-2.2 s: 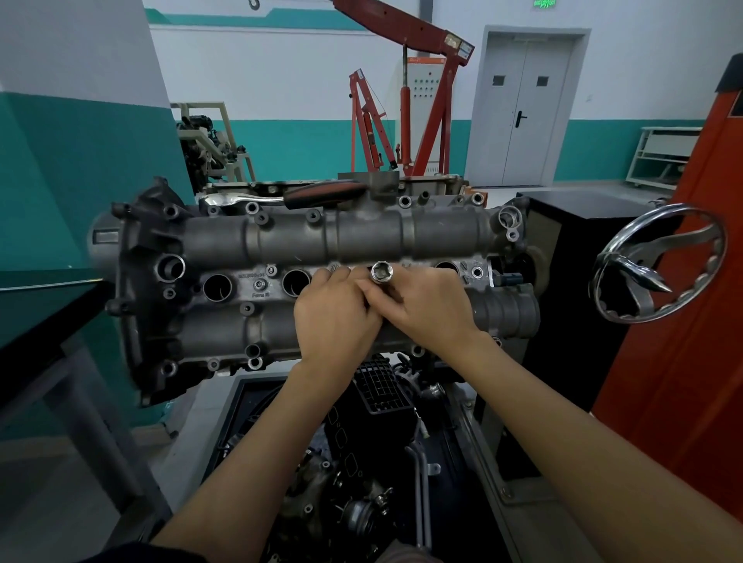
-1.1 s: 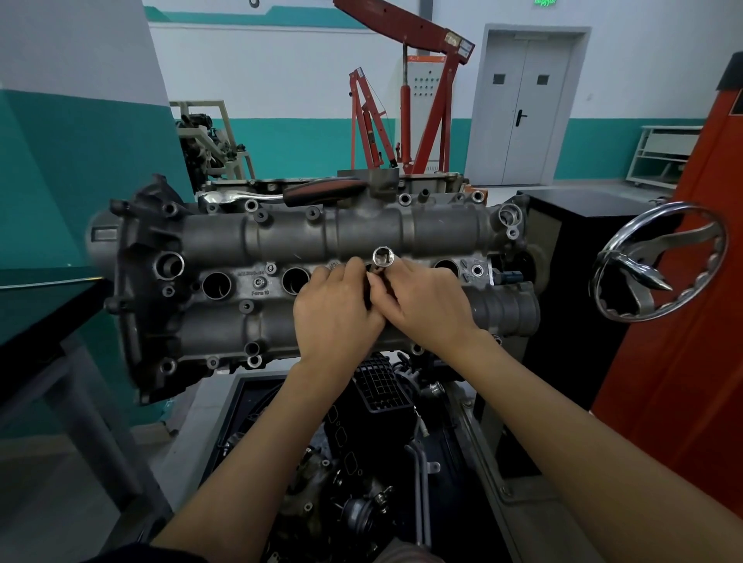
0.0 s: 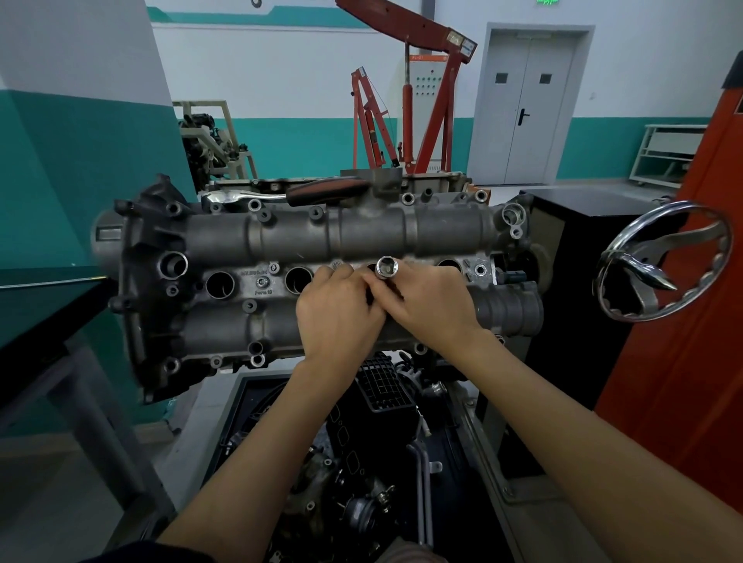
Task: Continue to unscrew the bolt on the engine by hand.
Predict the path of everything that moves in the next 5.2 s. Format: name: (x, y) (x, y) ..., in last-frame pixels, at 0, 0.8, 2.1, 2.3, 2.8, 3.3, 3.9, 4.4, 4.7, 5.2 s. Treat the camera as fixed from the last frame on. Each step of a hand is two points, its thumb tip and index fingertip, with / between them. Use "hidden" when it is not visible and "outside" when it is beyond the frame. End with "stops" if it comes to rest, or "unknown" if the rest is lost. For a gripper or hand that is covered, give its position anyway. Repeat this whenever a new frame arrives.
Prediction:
chrome socket with extension bar: (387, 268) (387, 266) (384, 259) (383, 267) (387, 259) (389, 261) (389, 259) (389, 264) (382, 255) (384, 233)
left hand: (366, 290)/(358, 299) (366, 292)/(356, 302) (371, 284)/(360, 298) (372, 289)/(362, 297) (371, 284)/(359, 297) (372, 280)/(361, 299) (370, 285)/(363, 290) (371, 280)/(362, 273) (377, 270)/(364, 276) (399, 240)/(359, 263)
right hand: (369, 271)/(393, 285) (371, 268)/(394, 287) (374, 270)/(393, 268) (365, 272)/(397, 277) (377, 270)/(391, 265) (373, 268)/(395, 279) (366, 269)/(392, 279) (372, 275)/(386, 271) (374, 272)/(391, 264) (365, 251)/(348, 272)

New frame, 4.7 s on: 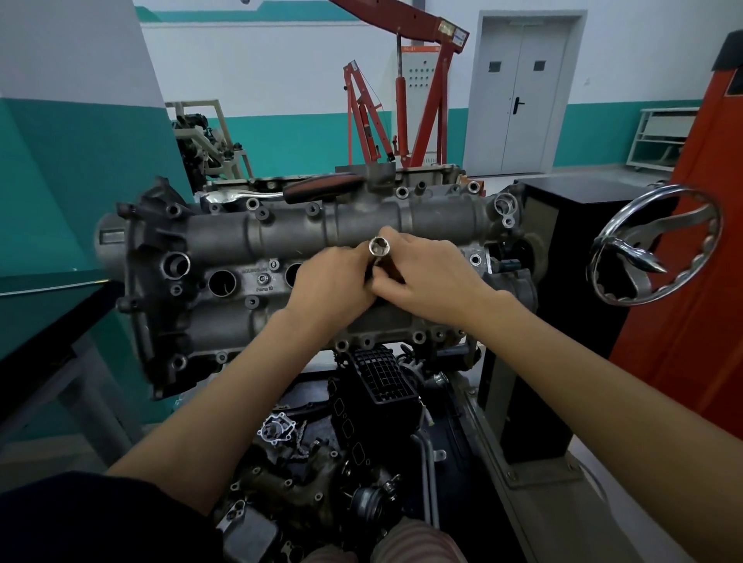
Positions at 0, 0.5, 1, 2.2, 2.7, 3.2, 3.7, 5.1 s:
chrome socket with extension bar: (378, 248) (380, 226) (376, 223) (362, 268) (395, 260) (381, 265) (386, 265) (380, 258)
left hand: (375, 264)/(362, 270) (394, 233)/(357, 257) (401, 222)/(360, 244) (380, 271)/(342, 284) (389, 269)/(394, 239) (388, 269)/(392, 252) (384, 270)/(393, 248) (393, 243)/(382, 236)
right hand: (372, 265)/(387, 257) (362, 245)/(346, 266) (353, 238)/(344, 238) (387, 278)/(386, 267) (367, 274)/(373, 270) (374, 277)/(382, 270) (369, 275)/(378, 262) (400, 264)/(392, 263)

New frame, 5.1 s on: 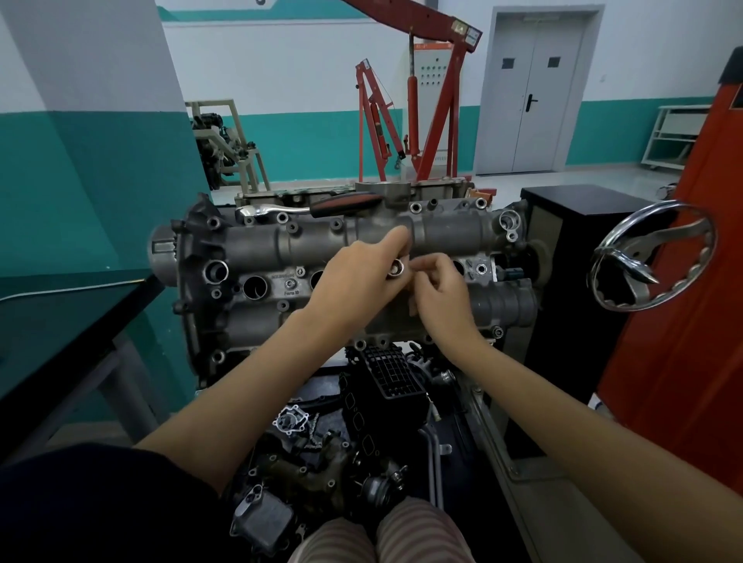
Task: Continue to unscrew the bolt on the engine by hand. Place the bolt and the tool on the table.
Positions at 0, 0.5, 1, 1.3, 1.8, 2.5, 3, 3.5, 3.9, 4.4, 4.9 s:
chrome socket with extension bar: (396, 268) (395, 281) (392, 322) (355, 321) (289, 338) (274, 183) (305, 180) (294, 187) (289, 192) stops
left hand: (408, 256)/(399, 249) (414, 255)/(433, 226) (394, 309)/(423, 278) (362, 328)/(380, 289) (275, 296)/(315, 323) (237, 220)/(255, 227) (274, 189)/(286, 178) (258, 199)/(268, 188) (270, 205)/(268, 177) (274, 198)/(263, 181) (272, 209)/(280, 188)
right hand: (413, 273)/(406, 272) (376, 265)/(364, 270) (360, 262)/(345, 272) (334, 280)/(341, 271) (275, 276)/(265, 290) (285, 164)/(333, 137) (327, 180)/(330, 171) (322, 178)/(314, 170) (315, 183)/(309, 181) (289, 203)/(311, 190) (290, 204)/(292, 191)

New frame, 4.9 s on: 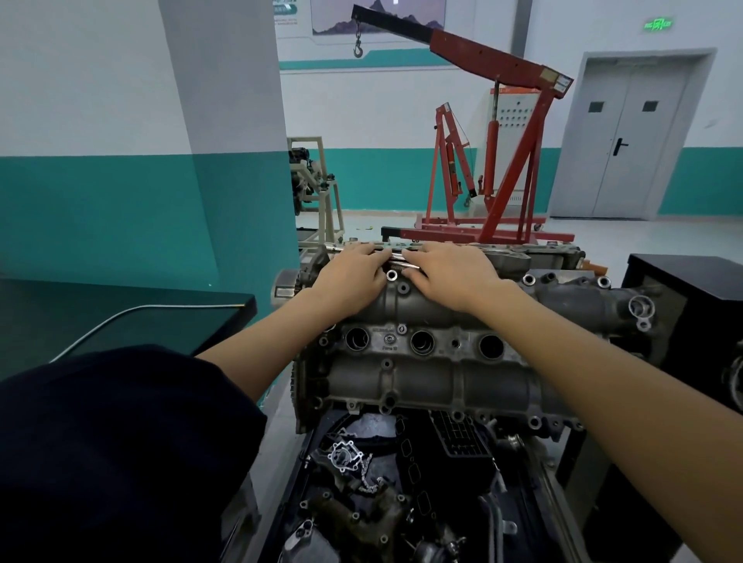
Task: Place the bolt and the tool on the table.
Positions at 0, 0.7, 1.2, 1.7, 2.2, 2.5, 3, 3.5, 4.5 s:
flexible magnetic pickup tool with black handle: (130, 309) (130, 309) (109, 317) (105, 325) (70, 177) (128, 87) (421, 140) (415, 77) (429, 160)
left hand: (380, 264)/(388, 243) (306, 242)/(312, 245) (10, 363)/(2, 381) outside (42, 320)/(33, 341) (164, 259)/(155, 285) (304, 308)/(282, 357) (249, 289)/(223, 333) (300, 352)/(251, 382)
right hand: (400, 262)/(400, 248) (360, 250)/(353, 243) (115, 358)/(127, 349) (58, 428)/(66, 425) (36, 287)/(12, 290) (92, 164)/(85, 172) (477, 37)/(444, 56) (522, 165)/(530, 155) (471, 226)/(489, 279)

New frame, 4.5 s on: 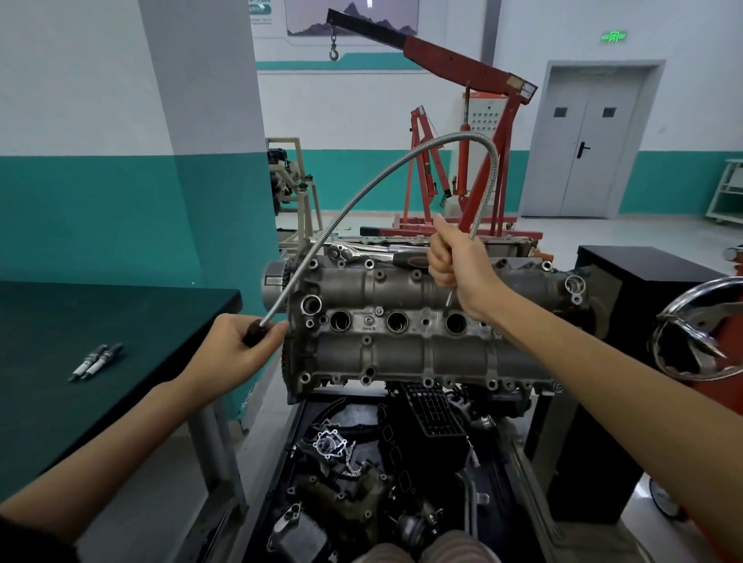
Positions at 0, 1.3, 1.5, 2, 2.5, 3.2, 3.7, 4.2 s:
flexible magnetic pickup tool with black handle: (401, 163) (441, 265) (418, 300) (398, 330) (394, 316) (355, 238) (272, 132) (252, 199)
spark plug: hidden hidden hidden hidden hidden (458, 318) (445, 292) hidden
left hand: (291, 327)/(248, 355) (314, 327)/(298, 357) (287, 325)/(260, 356) (260, 328)/(235, 351) (255, 318)/(227, 348) (223, 300)/(201, 338) (216, 310)/(179, 344) (187, 312)/(169, 355)
right hand: (433, 218)/(447, 260) (479, 267)/(461, 294) (470, 287)/(453, 310) (458, 310)/(460, 331) (460, 298)/(463, 328) (452, 315)/(462, 320) (437, 288)/(429, 297) (406, 281)/(401, 300)

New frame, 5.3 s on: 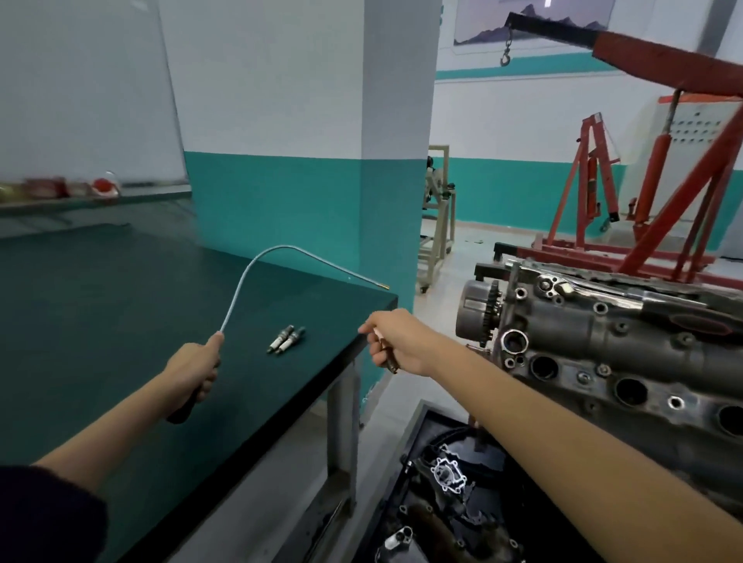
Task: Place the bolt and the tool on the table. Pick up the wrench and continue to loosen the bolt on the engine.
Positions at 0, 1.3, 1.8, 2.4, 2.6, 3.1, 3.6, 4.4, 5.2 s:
ratchet wrench with red and black handle: (644, 308) (644, 308) (644, 308) (644, 308) (635, 302) (651, 303) outside (645, 324) (600, 297)
flexible magnetic pickup tool with black handle: (255, 258) (262, 302) (277, 307) stops
spark plug: (385, 349) (302, 340) stops
left hand: (223, 333)/(213, 361) (202, 371)/(190, 366) (379, 307)/(378, 306) (574, 297)/(565, 283) (554, 301)/(540, 292) (529, 317)/(525, 313) (637, 418)/(660, 431) (659, 338)/(660, 346) (549, 332)/(572, 333)
right hand: (371, 325)/(368, 329) (297, 355)/(301, 356) (382, 331)/(374, 315) (652, 302)/(670, 288) (647, 313)/(672, 299) (665, 307)/(687, 297) outside (673, 346)/(666, 309) (616, 284)/(637, 290)

